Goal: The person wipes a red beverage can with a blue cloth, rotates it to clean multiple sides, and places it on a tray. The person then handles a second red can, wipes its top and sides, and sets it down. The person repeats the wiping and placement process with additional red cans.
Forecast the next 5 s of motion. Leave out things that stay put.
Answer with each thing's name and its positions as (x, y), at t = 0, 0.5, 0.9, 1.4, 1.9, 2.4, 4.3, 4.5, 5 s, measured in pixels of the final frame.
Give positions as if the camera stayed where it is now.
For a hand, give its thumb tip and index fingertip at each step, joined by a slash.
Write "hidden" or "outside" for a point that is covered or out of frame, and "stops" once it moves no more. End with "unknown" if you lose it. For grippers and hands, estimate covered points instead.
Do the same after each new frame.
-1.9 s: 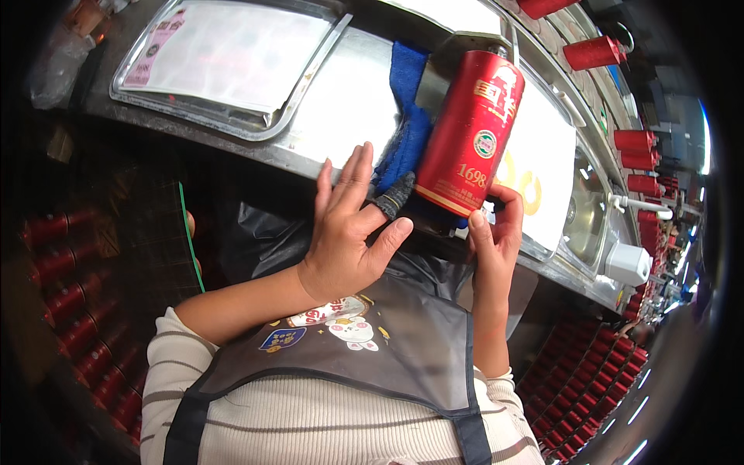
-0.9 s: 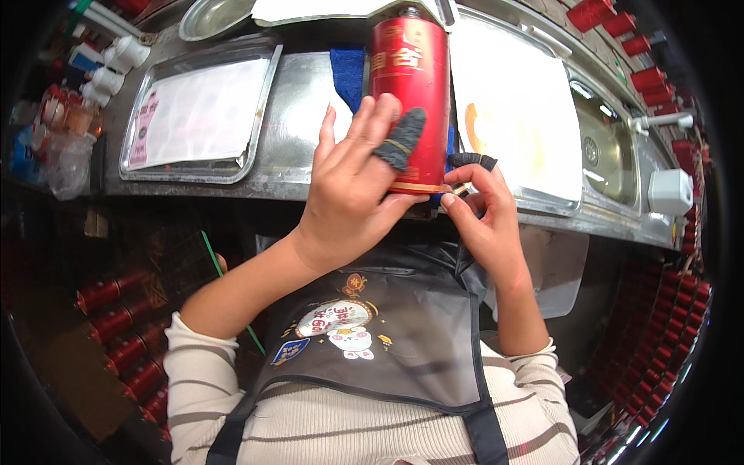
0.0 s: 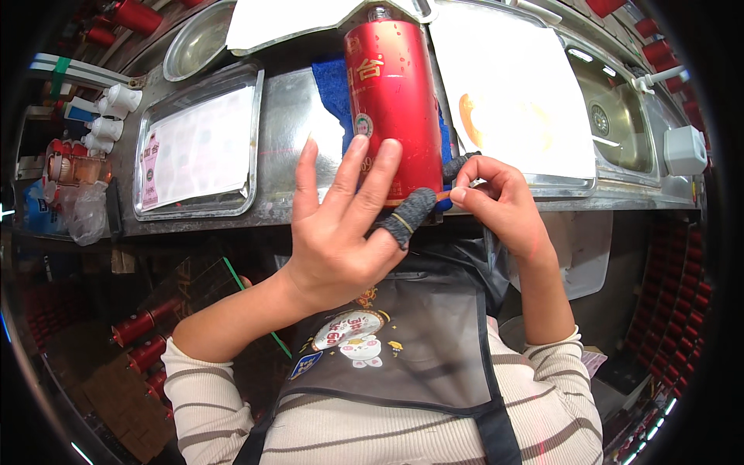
thin gold strip decal: (442, 196) (414, 202) (414, 202) (442, 195) (412, 201) hidden (375, 199) (399, 197) (400, 203)
dark blue scraper: hidden hidden hidden hidden hidden (487, 243) (441, 262) (449, 258) (458, 237)
left hand: (386, 226)/(399, 203) (394, 211)/(382, 161) (375, 234)/(371, 207) (416, 201)/(427, 168) (375, 236)/(366, 204) (422, 204)/(427, 188) (381, 225)/(385, 200) (393, 220)/(405, 201) (389, 214)/(365, 164)
right hand: (452, 196)/(461, 195) (450, 202)/(458, 203) (456, 200)/(463, 201) (449, 196)/(452, 198) (452, 194)/(458, 198) (453, 189)/(455, 191) (412, 194)/(444, 179) (430, 191)/(446, 180) (416, 220)/(441, 177)

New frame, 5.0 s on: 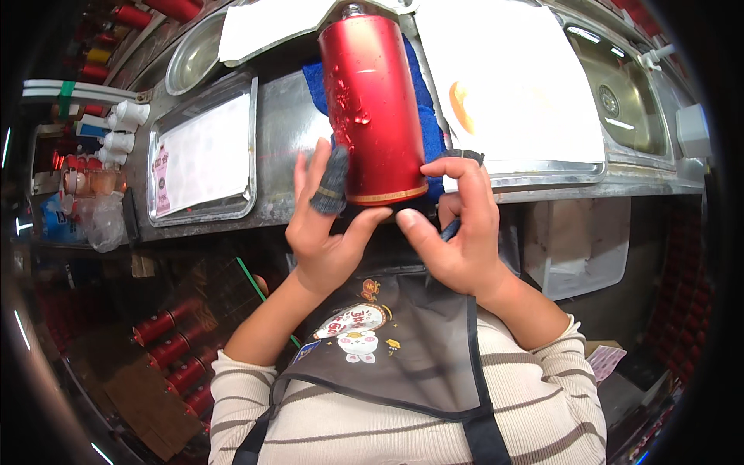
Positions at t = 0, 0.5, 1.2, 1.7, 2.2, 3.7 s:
red bottle with gold lettering: (373, 110) (372, 107) (371, 100) (370, 93) (373, 91) (339, 146)
thin gold strip decal: (389, 198) (410, 196) hidden hidden hidden (414, 237)
left hand: (381, 209)/(351, 161) (373, 225)/(362, 194) (388, 224)/(380, 204) (410, 207)/(410, 159) (407, 194)/(406, 152) (245, 67)/(252, 79)
right hand: (405, 214)/(428, 168) (379, 194)/(422, 152) (414, 185)/(419, 157) (440, 208)/(437, 185) (440, 232)/(446, 209) (396, 220)/(381, 148)

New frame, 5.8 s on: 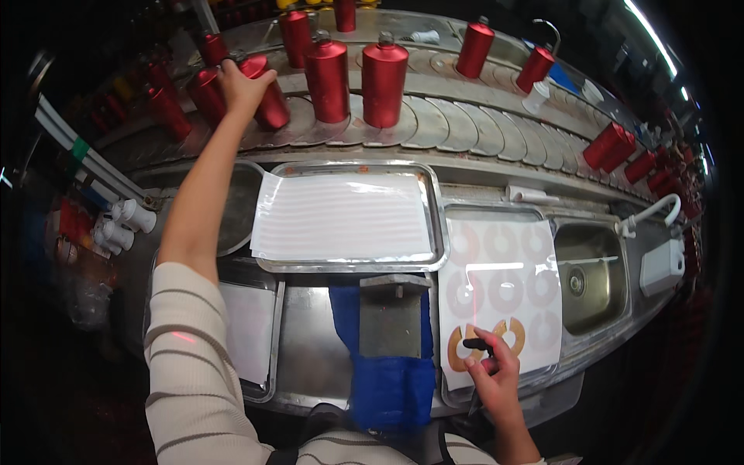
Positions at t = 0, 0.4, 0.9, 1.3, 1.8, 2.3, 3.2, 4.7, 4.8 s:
plain red bottle: (265, 95) (255, 334) (291, 388) (303, 394) stops
gold ring decal: (510, 336) (510, 336) (507, 332) (515, 338) (515, 338) (515, 338) (515, 338) (513, 312) (511, 291)
white paper cover sheet: (343, 216) (343, 216) (343, 216) (340, 212) (352, 204) (349, 199) (618, 221) hidden hidden
dark blue scraper: (477, 395) (494, 384) (512, 371) (438, 347) (328, 243) (331, 236) (650, 346) (545, 335) (549, 309)
left hand: (274, 72)/(234, 62) (250, 369)/(205, 271) (282, 444)/(272, 345) (259, 245)/(244, 244) (278, 240)/(260, 238) (276, 236)/(259, 238) (179, 370)/(147, 323) outside/(407, 454) outside/(338, 445)
right hand: (468, 362)/(478, 330) (482, 357)/(484, 341) (486, 343)/(501, 321) (393, 292)/(395, 271) (279, 232)/(293, 228) (287, 224)/(297, 222) (680, 298)/(675, 296) (525, 310)/(542, 291) (526, 283)/(542, 266)

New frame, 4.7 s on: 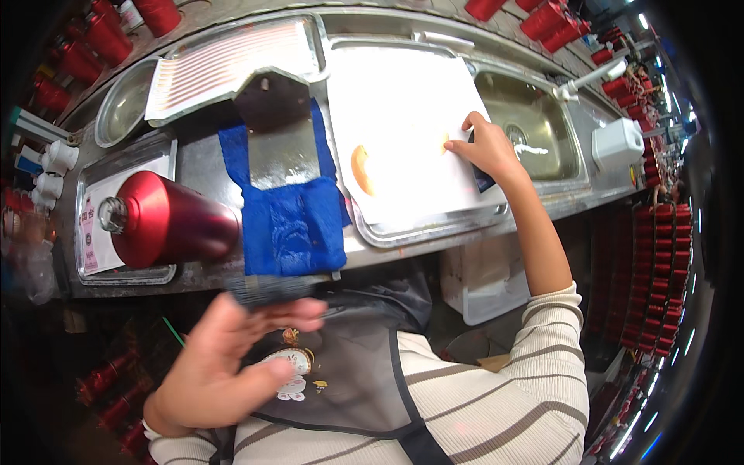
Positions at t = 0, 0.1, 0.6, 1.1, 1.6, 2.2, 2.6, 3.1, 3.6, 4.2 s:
plain red bottle: (174, 223) (174, 223) (174, 223) (178, 212) (160, 211) (160, 211) (158, 211) (161, 214) (157, 209) (164, 215)
gold ring decal: (432, 144) (427, 126) (412, 87) (398, 87) (137, 323) (164, 200) (143, 211) (135, 212) (133, 209) (131, 217)
dark blue scraper: (482, 177) (481, 151) (451, 87) (450, 131) (264, 390) (255, 234) (237, 258) (228, 282) (224, 272) (226, 270)
left hand: (292, 369)/(294, 286) (205, 352)/(206, 279) (191, 299)/(121, 207) (220, 266)/(161, 174) (129, 329)/(154, 283) (146, 248)/(100, 217) (158, 241)/(141, 186) (156, 239)/(148, 185) (156, 239)/(142, 185) (167, 246)/(148, 195)
right hand: (449, 146)/(467, 130) (445, 122)/(463, 107) (415, 74)/(413, 56) (421, 84)/(418, 84) (207, 295)/(190, 229) (199, 158)/(186, 95) (185, 204)/(195, 110) (195, 228)/(206, 112) (186, 215)/(195, 117) (181, 209)/(197, 112)

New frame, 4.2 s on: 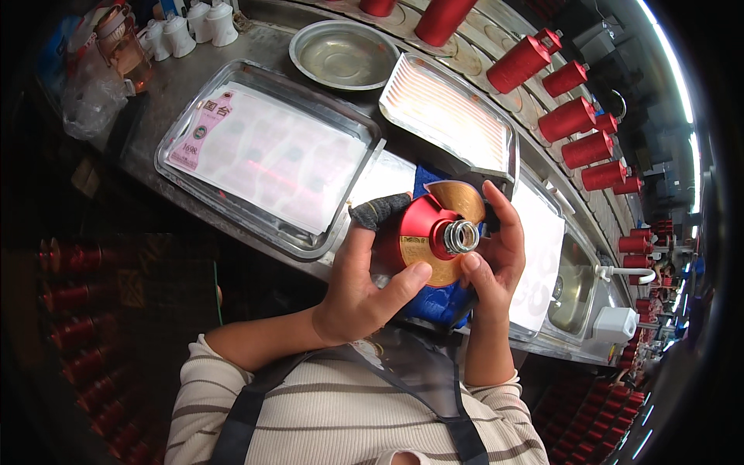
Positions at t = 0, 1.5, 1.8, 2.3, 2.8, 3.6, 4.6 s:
dark blue scraper: (462, 312) (453, 312) (449, 315) (470, 298) (470, 306) (470, 309) (474, 301)
left hand: (423, 266)/(408, 201) (412, 252)/(402, 190) (417, 253)/(404, 191) (445, 288)/(409, 211) (444, 267)/(423, 201) (430, 257)/(420, 198) (431, 260)/(411, 193)
right hand: (463, 254)/(488, 184) (440, 262)/(474, 186) (447, 259)/(477, 187) (478, 246)/(479, 176) (468, 262)/(484, 183) (467, 253)/(473, 187) (462, 254)/(468, 182)

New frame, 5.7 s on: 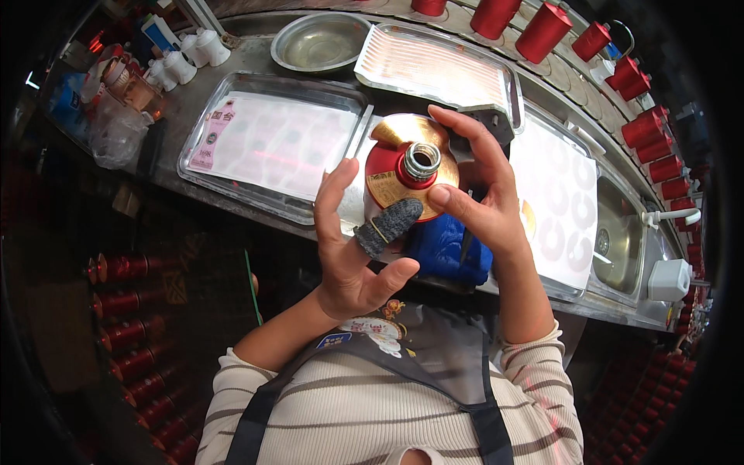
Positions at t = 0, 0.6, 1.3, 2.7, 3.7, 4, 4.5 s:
dark blue scraper: (466, 246) (468, 238) (475, 218) (469, 252) (454, 258) (496, 187) (495, 166)
left hand: (401, 246)/(369, 168) (440, 242)/(422, 205) (422, 219)/(381, 127) (416, 206)/(403, 126) (406, 200)/(399, 131) (411, 196)/(402, 128) (413, 195)/(405, 131)
right hand: (433, 193)/(434, 114) (442, 180)/(435, 109) (435, 154)/(429, 92) (454, 176)/(455, 128) (423, 189)/(429, 146) (523, 143)/(493, 140) (482, 157)/(495, 134)

